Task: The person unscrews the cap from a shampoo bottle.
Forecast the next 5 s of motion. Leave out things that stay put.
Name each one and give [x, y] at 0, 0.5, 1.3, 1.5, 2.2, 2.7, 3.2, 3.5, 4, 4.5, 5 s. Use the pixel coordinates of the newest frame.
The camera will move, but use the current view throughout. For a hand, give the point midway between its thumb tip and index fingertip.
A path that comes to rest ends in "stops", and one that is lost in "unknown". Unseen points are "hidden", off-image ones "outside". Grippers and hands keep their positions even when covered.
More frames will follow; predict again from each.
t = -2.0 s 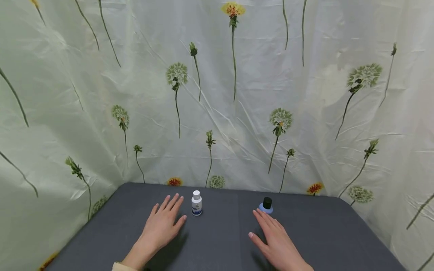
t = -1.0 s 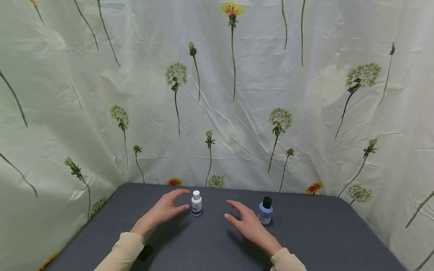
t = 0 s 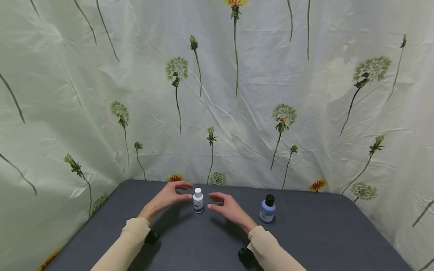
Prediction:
small white shampoo bottle: [198, 203] [198, 203] [198, 202] [198, 202] [199, 203] [201, 202] [203, 203] [204, 203] [207, 207] [215, 213] [224, 219]
white bottle cap: [198, 191] [198, 191] [198, 190] [198, 191] [197, 190] [197, 190] [198, 190] [199, 190] [202, 193] [209, 198] [219, 204]
left hand: [190, 192] [195, 194] [197, 193] [196, 193] [197, 192] [197, 192] [197, 192] [198, 193] [201, 195] [208, 200] [217, 207]
right hand: [206, 201] [201, 202] [195, 204] [194, 205] [196, 204] [197, 204] [199, 204] [200, 205] [203, 207] [211, 213] [220, 218]

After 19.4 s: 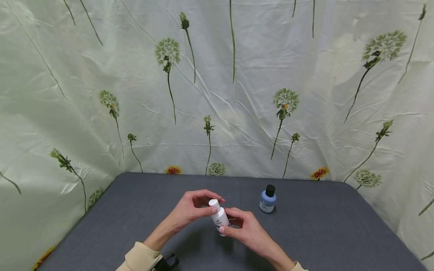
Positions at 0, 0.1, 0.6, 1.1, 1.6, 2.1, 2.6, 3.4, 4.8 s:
white bottle cap: [214, 204] [214, 203] [214, 205] [214, 203] [214, 199] [212, 198] [210, 201] [208, 202] [197, 207]
left hand: [217, 205] [217, 204] [215, 206] [214, 205] [213, 200] [213, 198] [210, 203] [210, 204] [197, 210]

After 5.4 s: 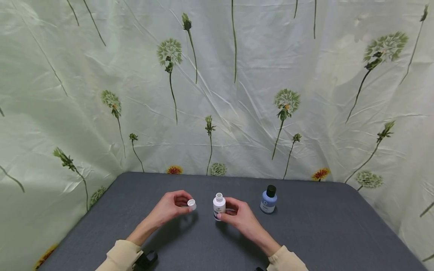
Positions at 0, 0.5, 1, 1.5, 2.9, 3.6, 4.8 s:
small white shampoo bottle: [219, 209] [215, 205] [212, 200] [209, 198] [196, 198] stops
white bottle cap: [192, 204] [188, 203] [187, 201] [186, 198] [181, 200] stops
left hand: [191, 207] [188, 206] [186, 205] [185, 201] [179, 204] [178, 205] [175, 207]
right hand: [215, 208] [211, 205] [208, 201] [205, 198] [192, 200] [193, 201] [204, 201]

